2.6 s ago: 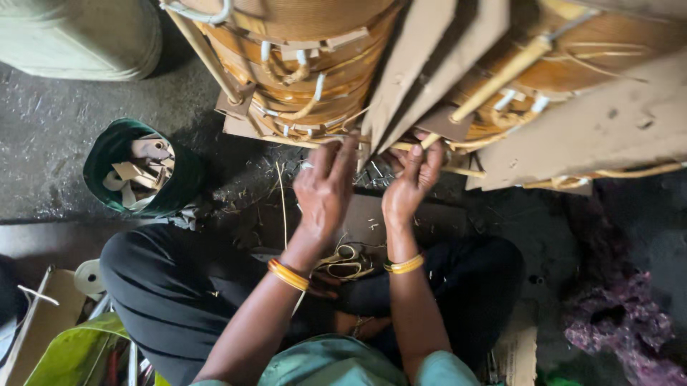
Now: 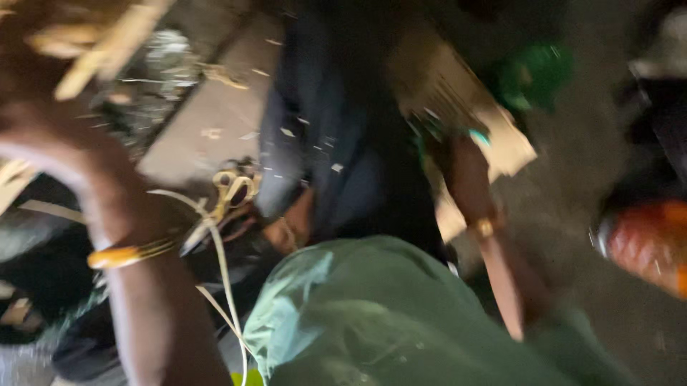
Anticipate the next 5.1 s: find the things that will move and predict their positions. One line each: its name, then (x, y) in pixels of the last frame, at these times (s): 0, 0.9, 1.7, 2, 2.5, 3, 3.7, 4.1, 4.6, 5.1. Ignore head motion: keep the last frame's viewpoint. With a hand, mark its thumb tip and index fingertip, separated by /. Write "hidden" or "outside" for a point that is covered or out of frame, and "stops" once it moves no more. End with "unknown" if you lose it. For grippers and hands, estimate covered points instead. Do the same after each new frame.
flat steel knife: hidden (32, 98) (42, 16) (29, 9) (41, 19) outside outside outside outside outside
left hand: (30, 66)/outside (1, 27)/outside outside outside (1, 70)/outside (51, 28)/(17, 32) (57, 28)/(30, 23) (100, 35)/(47, 21) (97, 32)/(34, 21) (93, 20)/(41, 8)
right hand: (448, 146)/(451, 124) (108, 75)/(85, 53) (76, 47)/(45, 28) (68, 38)/(36, 35) (75, 48)/(43, 28) (95, 94)/(100, 100) (35, 81)/(36, 85) (35, 84)/(32, 89) (22, 79)/(25, 86) outside

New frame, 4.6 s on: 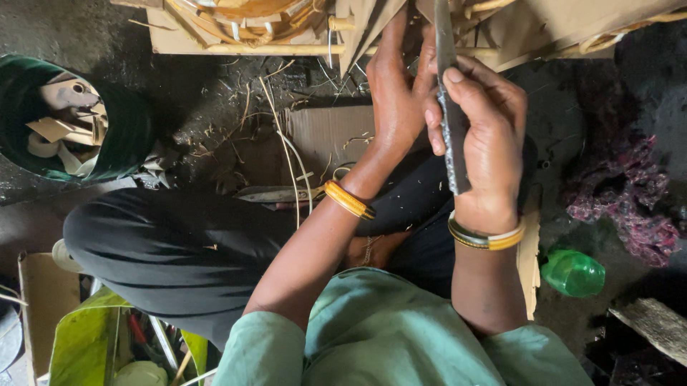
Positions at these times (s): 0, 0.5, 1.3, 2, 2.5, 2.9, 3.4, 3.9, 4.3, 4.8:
flat steel knife: (448, 86) (452, 88) (420, 88) (474, 92) (436, 201) (401, 182) (383, 177) stops
large brass-handled scissors: (305, 194) (305, 194) (305, 194) (305, 194) (305, 194) (305, 194) (366, 198) (404, 216) (397, 212) (407, 148)
left hand: (433, 50)/(404, 8) (439, 43)/(413, 5) (421, 51)/(403, 5) (430, 38)/(399, 3) (350, 154)/(358, 131) (269, 196)/(276, 186) (321, 212)/(320, 216) (394, 246)/(404, 237) (379, 240)/(392, 223) (370, 178)/(376, 154)
right hand: (456, 71)/(433, 66) (471, 60)/(445, 54) (439, 59)/(421, 52) (469, 44)/(444, 40) (431, 162)/(419, 148) (352, 160)/(352, 155) (382, 209)/(388, 206) (413, 236)/(416, 225) (412, 233)/(412, 174) (429, 136)/(428, 124)

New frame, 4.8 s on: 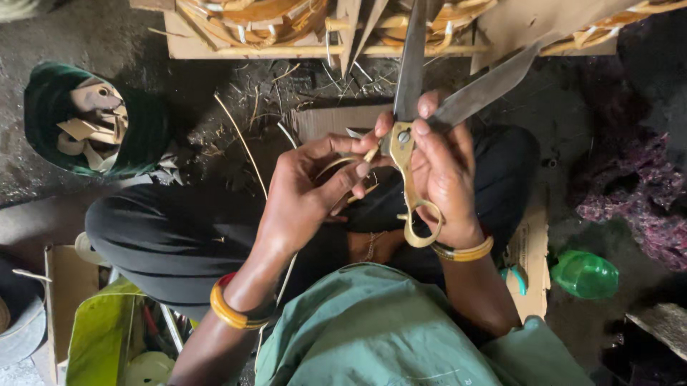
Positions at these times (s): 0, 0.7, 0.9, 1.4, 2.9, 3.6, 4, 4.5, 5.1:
large brass-handled scissors: (403, 139) (375, 75) (371, 75) (372, 77) (351, 83) (401, 97) (411, 113) (419, 99) (392, 16)
left hand: (366, 167)/(372, 146) (365, 155)/(369, 137) (364, 152)/(371, 134) (363, 156)/(367, 141) (302, 109)/(319, 90) (378, 104)/(373, 64) (380, 98)/(385, 61) (388, 92)/(393, 57) (378, 96)/(401, 98)
right hand: (422, 126)/(421, 114) (423, 104)/(422, 100) (425, 105)/(421, 100) (420, 109)/(419, 98) (397, 91)/(404, 72) (425, 99)/(429, 70) (488, 365)/(604, 383) (437, 307)/(510, 312) (382, 162)/(380, 144)

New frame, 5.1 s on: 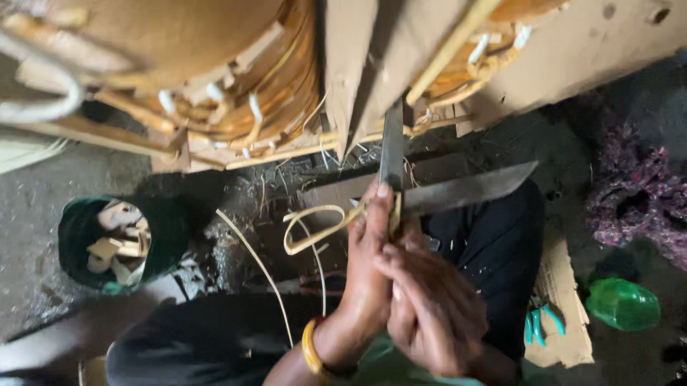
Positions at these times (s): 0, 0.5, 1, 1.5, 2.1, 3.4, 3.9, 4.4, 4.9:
large brass-handled scissors: (390, 204) (384, 200) (370, 188) (382, 187) (385, 189) (355, 160) (339, 181) (346, 172) (366, 182)
left hand: (380, 190)/(400, 183) (377, 187)/(400, 176) (366, 172)/(383, 166) (374, 172)/(381, 199) (378, 174)/(387, 204) (345, 149)/(381, 142) (318, 167)/(355, 163) (332, 168)/(364, 165) (356, 184)/(379, 173)
right hand: (397, 270)/(392, 253) (381, 277)/(382, 259) (353, 261)/(348, 245) (385, 265)/(389, 250) (394, 277)/(399, 268) (425, 99)/(409, 107) (401, 104)/(388, 114) (406, 102)/(397, 112) (420, 100)/(409, 95)

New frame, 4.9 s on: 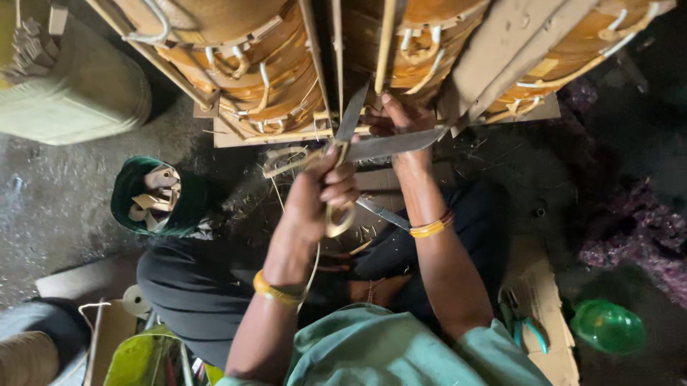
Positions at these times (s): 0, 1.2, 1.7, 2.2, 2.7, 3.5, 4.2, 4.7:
flat steel knife: (381, 212) (415, 194) (420, 143) (423, 134) (426, 131) (429, 125) (426, 111) (426, 115)
large brass-handled scissors: (339, 150) (246, 206) stops
left hand: (331, 149)/(349, 144) (241, 202)/(248, 200) (379, 124)/(349, 90) (361, 111)/(344, 93) (364, 114)/(328, 85) (371, 104)/(340, 97) (380, 98)/(368, 87) (384, 94)/(374, 89)
right hand: (389, 97)/(384, 96) (412, 197)/(411, 194) (409, 143)/(400, 138) (410, 137)/(394, 126) (408, 131)/(390, 118) (416, 104)/(408, 108) (422, 85)/(409, 87) (423, 84)/(412, 91)

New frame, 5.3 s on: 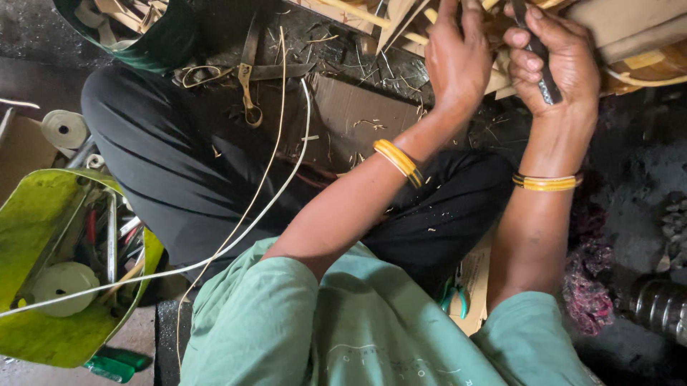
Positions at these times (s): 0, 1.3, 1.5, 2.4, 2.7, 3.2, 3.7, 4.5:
flat steel knife: (535, 45) (534, 48) (532, 44) (371, 142) (383, 137) stops
red-handled pliers: (313, 175) (313, 175) (313, 175) (313, 175) (315, 178) (318, 184) (409, 198) (414, 77)
left hand: (472, 1)/(471, 6) outside outside unknown
right hand: (537, 12)/(519, 17) (536, 19)/(518, 19) (532, 22)/(511, 21) (371, 142)/(370, 134) (299, 190)/(299, 177) (321, 192)/(322, 178) (401, 163)/(404, 144) (387, 112)/(385, 95)

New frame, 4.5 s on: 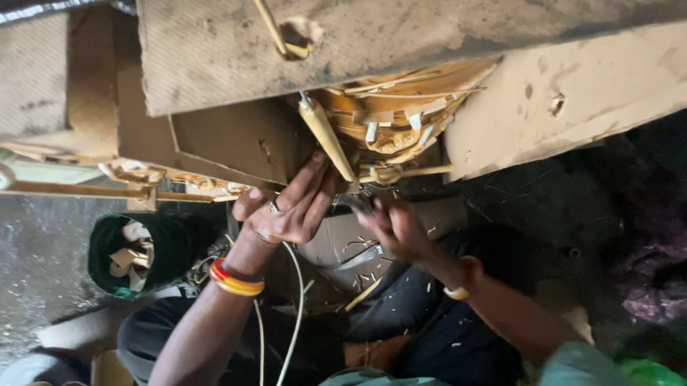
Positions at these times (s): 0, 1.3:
red-handled pliers: (363, 207) (348, 280)
left hand: (317, 182)/(327, 172) (310, 178)/(319, 159)
right hand: (357, 242)/(346, 230) (347, 256)/(344, 240)

